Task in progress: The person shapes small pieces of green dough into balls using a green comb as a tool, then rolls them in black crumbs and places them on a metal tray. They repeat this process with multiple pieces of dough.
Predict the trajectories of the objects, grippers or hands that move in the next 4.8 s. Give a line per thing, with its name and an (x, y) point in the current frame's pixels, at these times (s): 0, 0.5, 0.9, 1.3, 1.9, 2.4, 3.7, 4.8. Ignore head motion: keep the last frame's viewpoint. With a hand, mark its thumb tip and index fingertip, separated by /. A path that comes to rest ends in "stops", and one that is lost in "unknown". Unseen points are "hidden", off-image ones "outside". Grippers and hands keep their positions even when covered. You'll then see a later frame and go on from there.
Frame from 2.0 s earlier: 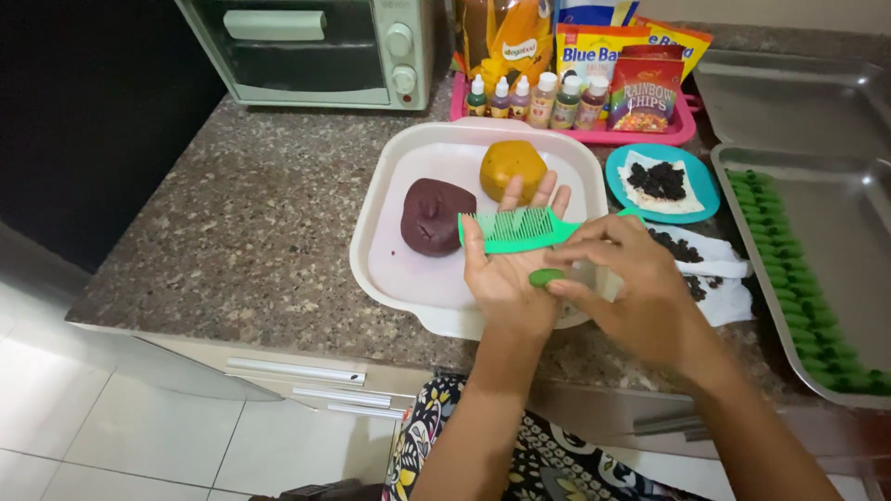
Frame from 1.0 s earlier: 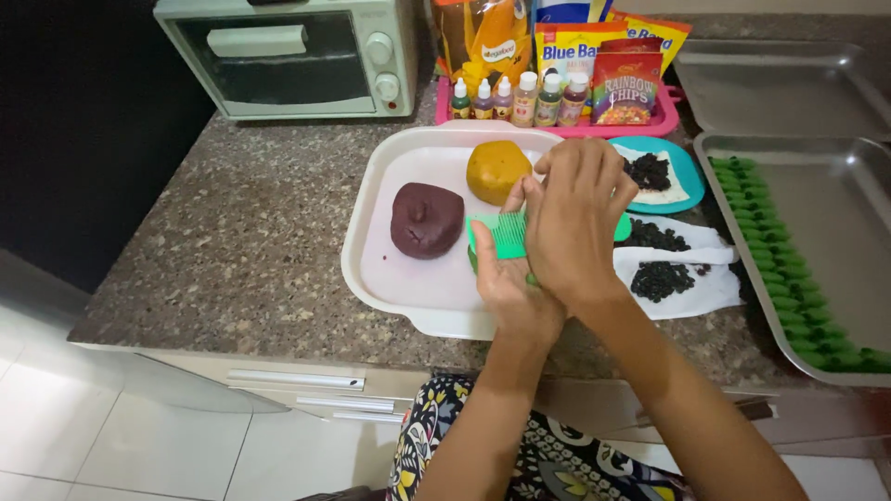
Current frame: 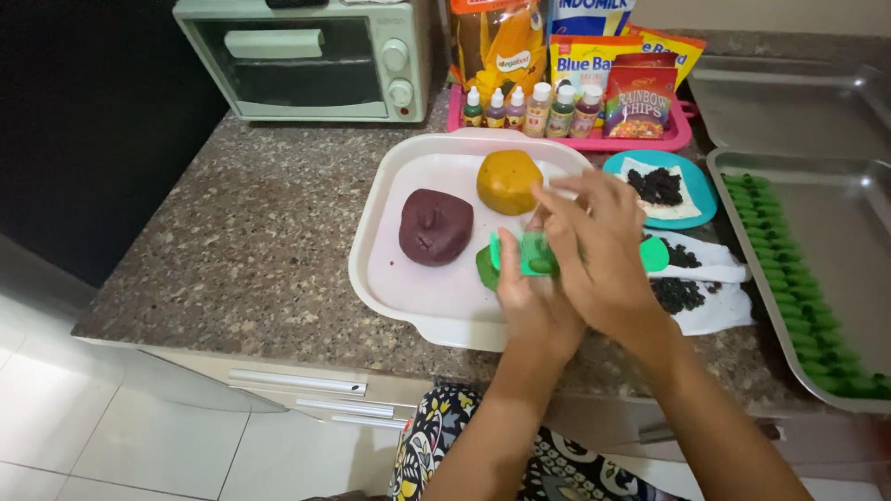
green plastic comb: (551, 256) (568, 266) (568, 255) (573, 255) (553, 256) (588, 260) (598, 268) (626, 256)
small green dough piece: (542, 263) (548, 249) (553, 238) (551, 242) (561, 240) (569, 238) (581, 247) (593, 236)
left hand: (499, 231)/(554, 199) (523, 216)/(593, 195) (519, 216)/(559, 194) (512, 221)/(557, 197) (527, 221)/(591, 204) (544, 214)/(594, 201) (551, 228)/(593, 214) (570, 217)/(612, 201)
right hand: (547, 224)/(529, 193) (566, 162)/(550, 136) (586, 176)/(555, 147) (540, 245)/(535, 232) (548, 180)/(545, 181) (569, 155)/(552, 155) (600, 260)/(604, 240) (724, 304)/(719, 302)

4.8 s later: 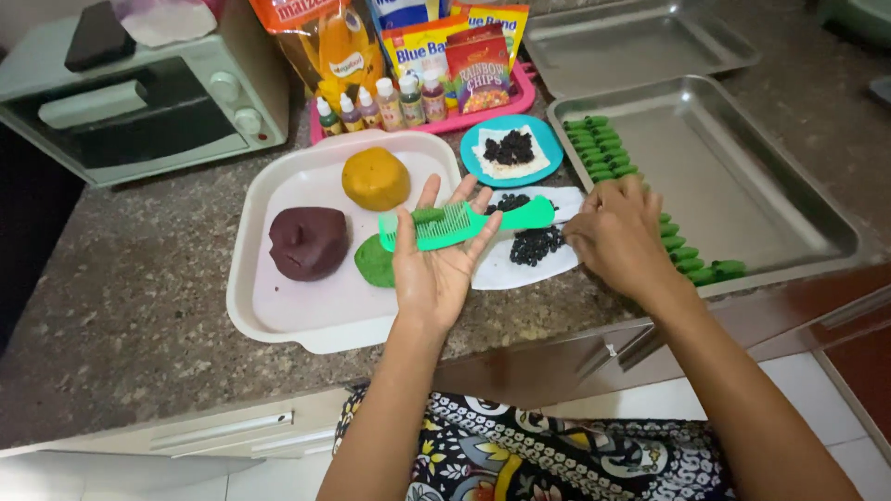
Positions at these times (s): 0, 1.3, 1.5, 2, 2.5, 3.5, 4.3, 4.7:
green plastic comb: (462, 225) (473, 252) (476, 255) (469, 253) (446, 236) (459, 243) (477, 252) (484, 249)
small green dough piece: (427, 216) (456, 234) (461, 236) (456, 239) (416, 226) (434, 229) (450, 237) (462, 239)
left hand: (398, 204)/(437, 179) (434, 221)/(474, 193) (445, 223)/(491, 207) (438, 222)/(480, 197) (388, 215)/(427, 189) (404, 223)/(449, 196) (431, 225)/(473, 200) (440, 224)/(483, 201)
right hand: (575, 242)/(570, 241) (461, 220)/(462, 224) (461, 224)/(458, 227) (457, 232)/(441, 231) (568, 233)/(566, 235) (497, 222)/(497, 227) (440, 237)/(441, 238) (451, 240)/(442, 229)

